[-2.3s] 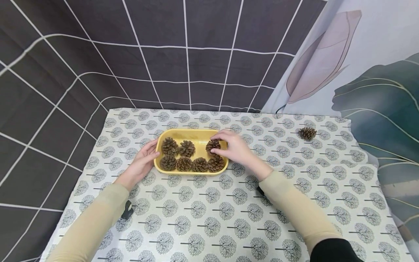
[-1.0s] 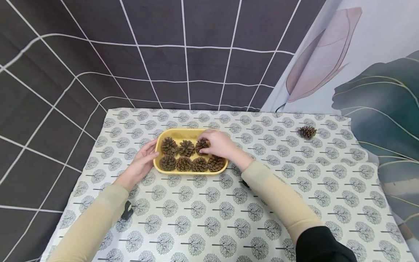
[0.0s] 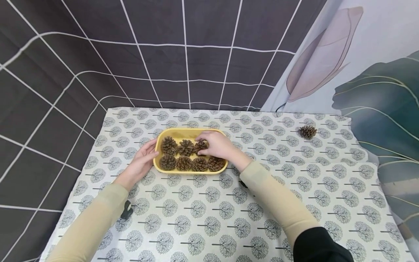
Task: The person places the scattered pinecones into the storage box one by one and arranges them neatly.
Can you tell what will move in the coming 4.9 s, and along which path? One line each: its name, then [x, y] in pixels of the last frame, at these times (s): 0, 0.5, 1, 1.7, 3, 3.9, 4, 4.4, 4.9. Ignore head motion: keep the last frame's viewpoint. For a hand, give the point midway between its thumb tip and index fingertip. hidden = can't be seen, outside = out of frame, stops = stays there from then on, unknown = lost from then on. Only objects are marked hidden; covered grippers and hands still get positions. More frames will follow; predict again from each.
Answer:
right hand: [198, 147] [199, 142] [210, 133] [246, 132] [299, 125] [303, 128] stops

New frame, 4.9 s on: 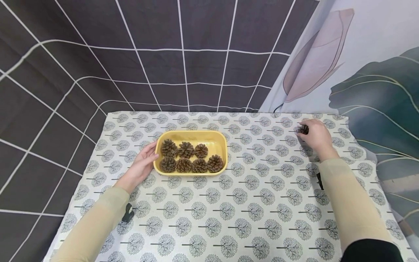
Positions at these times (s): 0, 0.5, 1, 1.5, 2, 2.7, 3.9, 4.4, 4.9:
brown pinecone: [304, 130] [303, 128] [292, 127] [275, 128] [256, 131] [232, 136] [217, 147] stops
right hand: [304, 129] [302, 127] [290, 125] [272, 125] [254, 128] [229, 132] [213, 146] [213, 149] [214, 150]

